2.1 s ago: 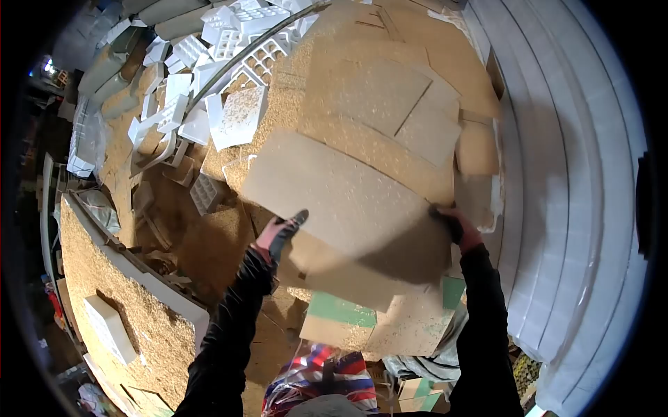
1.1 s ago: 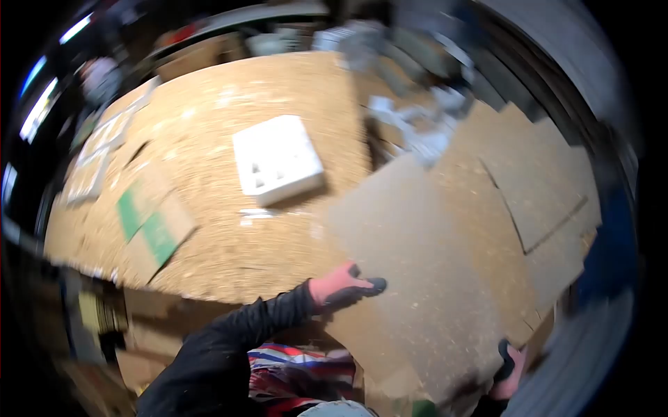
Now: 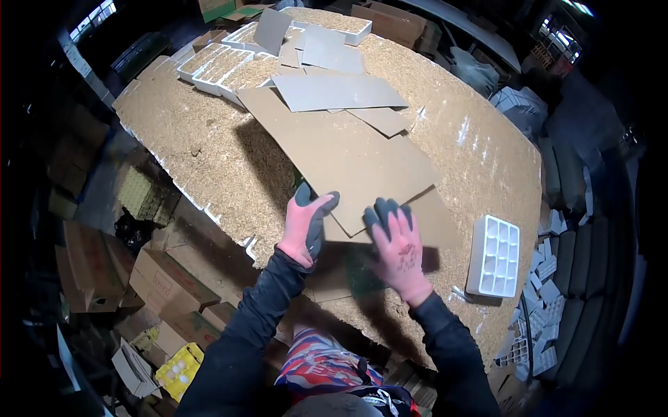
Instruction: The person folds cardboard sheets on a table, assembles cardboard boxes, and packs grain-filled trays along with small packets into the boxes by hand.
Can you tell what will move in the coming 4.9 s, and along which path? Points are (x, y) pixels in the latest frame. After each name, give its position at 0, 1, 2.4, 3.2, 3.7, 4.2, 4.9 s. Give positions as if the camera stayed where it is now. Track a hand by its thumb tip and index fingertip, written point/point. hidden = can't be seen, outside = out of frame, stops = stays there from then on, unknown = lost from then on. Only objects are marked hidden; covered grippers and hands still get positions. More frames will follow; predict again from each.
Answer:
bunch of large cardboard sheets: (350, 167) (406, 141) (369, 208) (339, 273) (322, 360) (312, 69) (304, 80)
thick stack of cardboard sheets: hidden hidden (377, 204) (377, 204) (377, 204) (377, 204) (357, 147)
left hand: (329, 195)/(330, 178) (317, 191)/(228, 74) (304, 198)/(315, 75) (252, 253)/(271, 227) (232, 308)/(243, 288) (194, 78)/(196, 56) (291, 111)/(292, 111)
right hand: (372, 248)/(371, 214) (538, 221)/(544, 194) (376, 209)/(382, 196) (424, 288)/(420, 256) (437, 358)/(439, 338) (440, 65)/(426, 56) (412, 174)/(409, 162)

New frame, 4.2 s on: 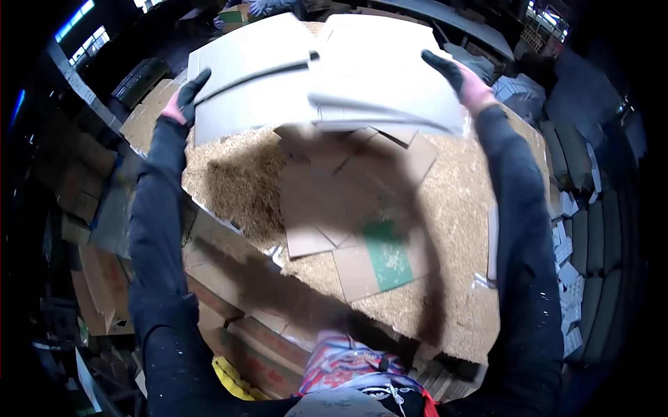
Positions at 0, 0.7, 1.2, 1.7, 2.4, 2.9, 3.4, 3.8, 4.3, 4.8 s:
bunch of large cardboard sheets: (324, 78) (314, 90) (314, 90) (314, 90) hidden hidden hidden hidden hidden hidden
thick stack of cardboard sheets: (381, 136) (361, 142) (392, 205) (393, 194) hidden hidden hidden hidden hidden hidden
bunch of brown cardboard pieces: hidden hidden hidden hidden hidden (471, 415) (497, 398) (506, 405) (487, 410) outside
left hand: (212, 93)/(211, 73) (305, 120)/(306, 120) (341, 206)/(347, 197) (320, 207)/(325, 198) (526, 360)/(530, 356) (476, 404)/(479, 394) (512, 384)/(515, 375) (521, 393)/(519, 388) (499, 395)/(496, 396) (494, 416)/(494, 413)
right hand: (439, 62)/(426, 56) (424, 169)/(420, 157) (462, 224)/(458, 219) (479, 219)/(472, 217) (492, 394)/(495, 389) outside outside outside outside (515, 396)/(508, 400)

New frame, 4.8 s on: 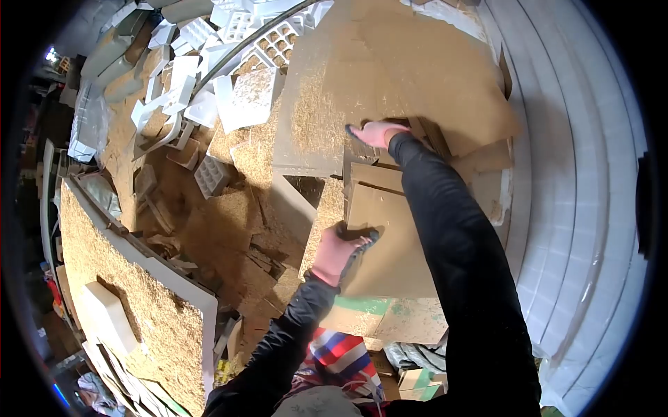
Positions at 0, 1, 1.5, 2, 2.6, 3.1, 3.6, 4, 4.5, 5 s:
bunch of brown cardboard pieces: (388, 238) (368, 230) (356, 226) (336, 237) (346, 305) (333, 299) (302, 299) (297, 286) (147, 381) outside
gray-brown cardboard sheets: (447, 230) (465, 232) (476, 254) (307, 113) (312, 97) (350, 214) (401, 187) (378, 223) (129, 361) outside
left hand: (363, 238)/(361, 228) (319, 224)/(328, 225) (308, 226)/(319, 219) (315, 238)/(318, 232) (309, 324)/(313, 307) (306, 306)/(314, 303) (255, 301)/(263, 291) (269, 296)/(274, 282) (183, 415)/(176, 390) outside
right hand: (350, 128)/(368, 130) (465, 233)/(459, 236) (504, 243)/(499, 229) (324, 113)/(335, 112) (353, 86)/(351, 81) (378, 214)/(375, 207) (436, 192)/(429, 183) (409, 224)/(410, 207) (191, 396)/(166, 362) outside/(125, 412)

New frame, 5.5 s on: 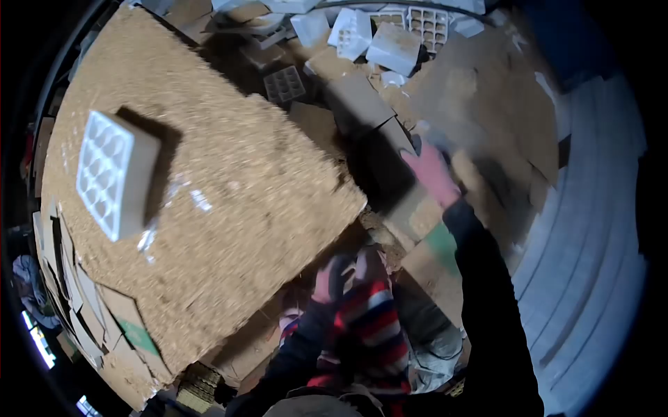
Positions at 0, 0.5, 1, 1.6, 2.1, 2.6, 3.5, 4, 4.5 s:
dusty brown cardboard piece: (313, 125) (308, 137) (304, 135) (364, 182) (380, 200) (304, 337) hidden hidden hidden
small gray-brown cardboard sheets: (360, 102) (355, 103) (377, 100) (388, 195) (389, 191) (293, 268) hidden hidden hidden
flattened box with green stripe: (438, 255) (438, 255) (438, 255) (438, 255) (468, 264) (520, 274) (126, 273) (21, 270) (64, 255)
left hand: (354, 279)/(354, 262) (308, 157)/(298, 171) (309, 156)/(297, 158) (352, 212)/(364, 207) (372, 242)/(363, 226) (263, 383)/(252, 367) (105, 370)/(104, 358) (56, 348)/(55, 335) (303, 331)/(307, 318)
right hand: (404, 153)/(418, 140) (375, 109)/(390, 103) (395, 109)/(396, 97) (372, 232)/(381, 204) (456, 290)/(448, 286) (485, 340)/(497, 319) (117, 374)/(114, 361) (242, 395)/(236, 390) (359, 328)/(356, 327)

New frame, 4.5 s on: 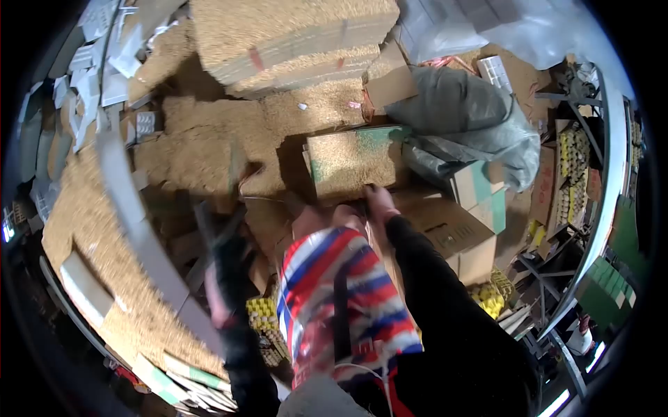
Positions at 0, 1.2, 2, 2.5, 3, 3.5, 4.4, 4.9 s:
stack of flattened green-striped boxes: (355, 162) (357, 158) (328, 166) (327, 175) (326, 185) (237, 284) outside outside
small tan cardboard sheets: (390, 83) (390, 83) (390, 93) (374, 115) (367, 122) (294, 254) outside hidden
left hand: (220, 259)/(222, 243) (333, 181)/(311, 163) (285, 194)/(293, 192) (281, 200)/(287, 198) (279, 215)/(289, 209) (251, 410)/(203, 357) outside outside
right hand: (364, 188)/(366, 189) (418, 176)/(418, 166) (397, 105)/(397, 104) (395, 145)/(390, 146) (400, 151)/(394, 150) (326, 170)/(315, 146) outside outside

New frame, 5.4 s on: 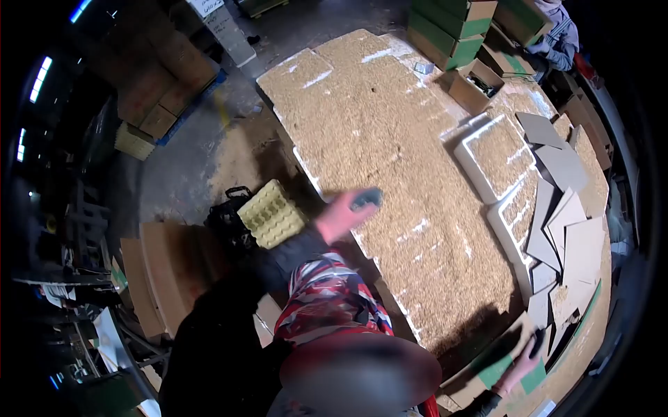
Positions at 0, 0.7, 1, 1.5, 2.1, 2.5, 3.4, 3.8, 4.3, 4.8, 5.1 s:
row of grain-filled foam trays: (324, 136) (319, 138) (312, 144) (347, 179) (425, 255) (430, 280) stops
row of grain-filled foam trays: (391, 94) (391, 94) (391, 94) (391, 94) (391, 94) (381, 98) (359, 99) (388, 93) (432, 232) (442, 218) (442, 218)
left hand: (376, 208)/(379, 191) (300, 57)/(295, 56) (292, 60)/(288, 61) (311, 64)/(308, 73) (404, 152)/(403, 145) (349, 33)/(341, 24) (323, 39)/(320, 47) (337, 25)/(341, 38) (405, 130)/(403, 137) (303, 71)/(294, 63) (380, 107)/(384, 94)
right hand: (530, 340)/(539, 333) (321, 188)/(321, 188) (310, 183)/(321, 185) (365, 265)/(375, 265) (451, 344)/(462, 353) (439, 96)/(452, 97) (415, 110)/(425, 123) (448, 101)/(466, 114) (474, 355)/(481, 352) (513, 213)/(525, 213) (444, 85)/(459, 90)

